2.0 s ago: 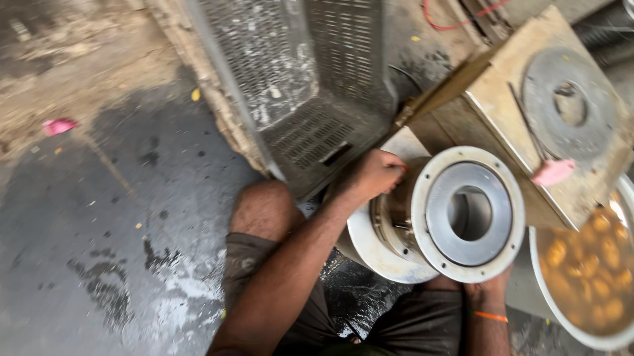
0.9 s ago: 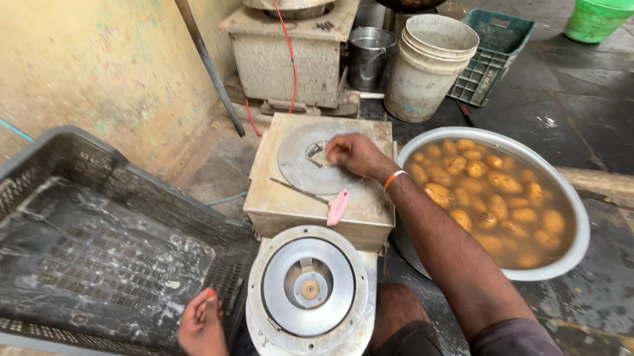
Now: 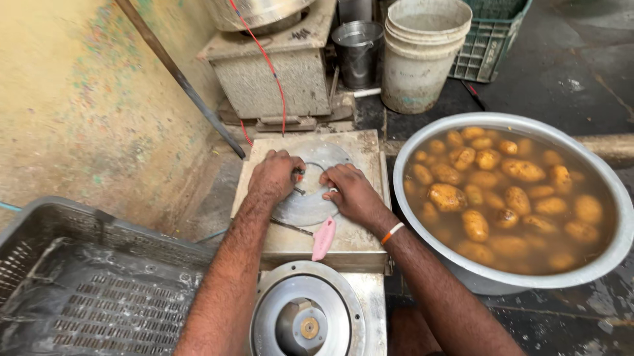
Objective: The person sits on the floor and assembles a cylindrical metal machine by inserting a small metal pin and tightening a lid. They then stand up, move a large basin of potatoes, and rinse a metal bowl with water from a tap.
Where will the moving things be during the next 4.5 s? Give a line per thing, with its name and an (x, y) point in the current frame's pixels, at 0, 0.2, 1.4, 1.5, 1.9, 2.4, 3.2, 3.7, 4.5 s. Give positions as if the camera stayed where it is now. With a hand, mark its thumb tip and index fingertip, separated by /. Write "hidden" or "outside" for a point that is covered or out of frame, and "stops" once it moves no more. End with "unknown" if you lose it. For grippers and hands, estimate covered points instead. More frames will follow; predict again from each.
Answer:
small dark metal bolt: (299, 175) (302, 172) (300, 340) (294, 347) (270, 342) outside outside outside hidden
small silver washer: (333, 190) (330, 203) (306, 328) (304, 332) (298, 336) outside outside outside hidden
left hand: (297, 180)/(301, 167) (300, 179)/(303, 169) (299, 348)/(291, 331) (289, 352)/(282, 326) (259, 347)/(276, 327) outside/(261, 350) outside/(261, 345) outside outside
right hand: (326, 197)/(327, 185) (329, 187)/(330, 179) (311, 327)/(306, 305) (312, 331)/(307, 307) (304, 335)/(300, 313) outside/(292, 342) (286, 355)/(289, 331) outside outside

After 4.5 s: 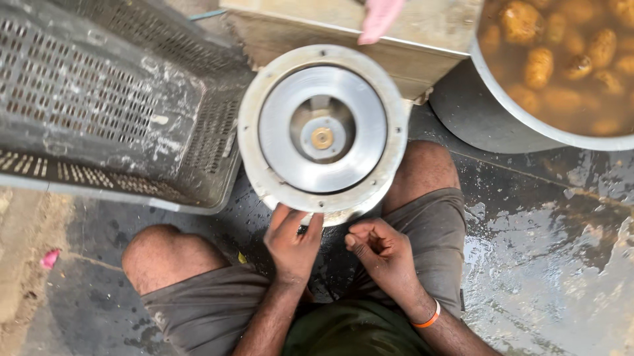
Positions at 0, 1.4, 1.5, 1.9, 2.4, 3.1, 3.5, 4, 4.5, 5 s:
pink T-handle hex key: (378, 16) (378, 16) (378, 16) (378, 16) (378, 16) (378, 16) (378, 16) (378, 16) outside (277, 67)
left hand: (319, 209)/(314, 200) (271, 191)/(256, 168) (284, 186)/(272, 166) (282, 183)/(271, 167) (287, 184)/(278, 169) (293, 184)/(279, 165) (291, 189)/(276, 166) (280, 181)/(268, 163) (263, 143)/(259, 129) (268, 146)/(256, 119)
right hand: (351, 241)/(352, 235) (378, 186)/(381, 175) (376, 184)/(378, 170) (377, 179)/(382, 168) (370, 189)/(382, 172) (322, 207)/(320, 203) (321, 211)/(320, 204) (378, 114)/(398, 60) (400, 0)/outside (217, 84)/(204, 46)

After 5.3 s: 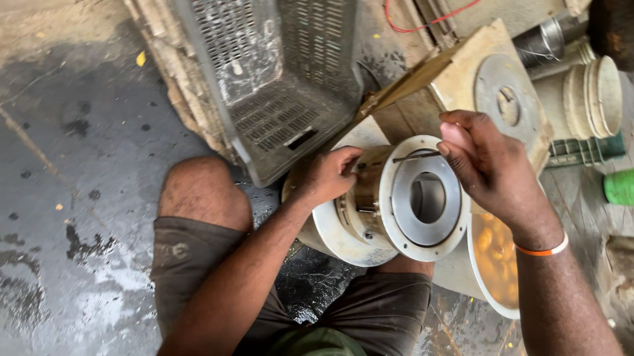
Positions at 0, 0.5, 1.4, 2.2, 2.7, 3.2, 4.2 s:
pink T-handle hex key: (444, 146) (427, 146) (423, 159) (434, 155) (430, 155) (429, 155) (421, 150)
left hand: (354, 174)/(362, 150) (353, 177)/(362, 160) (355, 175)/(362, 149) (350, 177)/(357, 146) (353, 175)/(355, 146) (353, 174)/(356, 144) (351, 171)/(353, 141)
right hand: (443, 146)/(450, 121) (420, 147)/(426, 126) (457, 159)/(452, 171) (471, 160)/(481, 172) (459, 164)/(465, 182) (465, 168)/(454, 167) (416, 154)/(428, 119)

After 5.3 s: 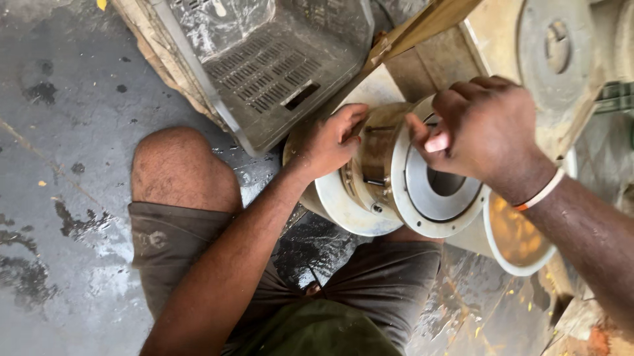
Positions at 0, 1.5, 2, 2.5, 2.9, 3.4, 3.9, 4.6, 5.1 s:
pink T-handle hex key: (432, 138) (415, 123) (426, 122) (444, 104) (418, 126) (413, 125) (435, 148) (435, 130) (592, 109)
left hand: (361, 139)/(370, 104) (361, 139)/(371, 121) (359, 141)/(372, 123) (365, 141)/(370, 107) (366, 142)/(372, 112) (364, 143)/(375, 121) stops
right hand: (419, 121)/(455, 126) (411, 111)/(436, 124) (432, 86)/(433, 118) (457, 159)/(424, 145) (427, 146)/(433, 129) (421, 124)/(436, 131) (407, 155)/(443, 133) (420, 107)/(439, 113) (539, 107)/outside

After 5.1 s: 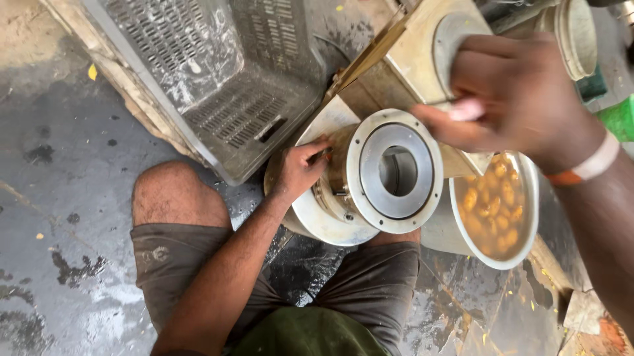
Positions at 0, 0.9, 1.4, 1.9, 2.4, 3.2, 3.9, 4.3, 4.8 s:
pink T-handle hex key: (456, 107) (463, 234) (402, 223) (403, 222) (400, 223) (415, 230) stops
right hand: (423, 110)/(483, 103) (440, 226)/(472, 236) (396, 230)/(404, 229) (411, 204)/(407, 199) (405, 209)/(402, 203) (443, 233)/(433, 213) (428, 253)/(423, 216) (443, 261)/(416, 246) (449, 259)/(429, 235)

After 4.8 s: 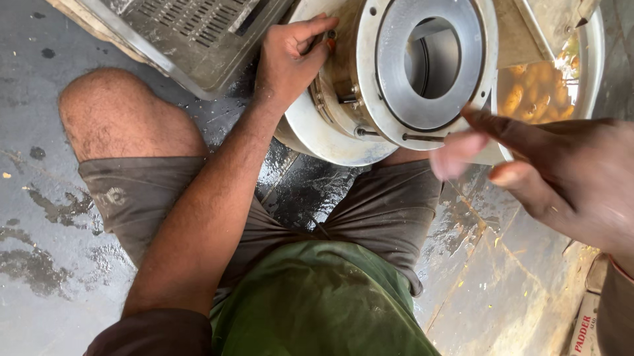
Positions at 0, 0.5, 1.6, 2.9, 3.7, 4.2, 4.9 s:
pink T-handle hex key: (449, 146) (443, 141) (439, 147) hidden (424, 139) (426, 140) (440, 156)
left hand: (324, 47)/(332, 21) (325, 47)/(333, 19) (324, 49)/(331, 22) (326, 43)/(339, 29) (333, 48)/(337, 27) (332, 51)/(336, 24) (338, 44)/(337, 30)
right hand: (503, 188)/(469, 154) (503, 207)/(466, 150) (482, 147)/(468, 177) (433, 156)/(444, 136) (418, 155)/(438, 140) (422, 202)/(455, 163) (421, 127)/(442, 142)

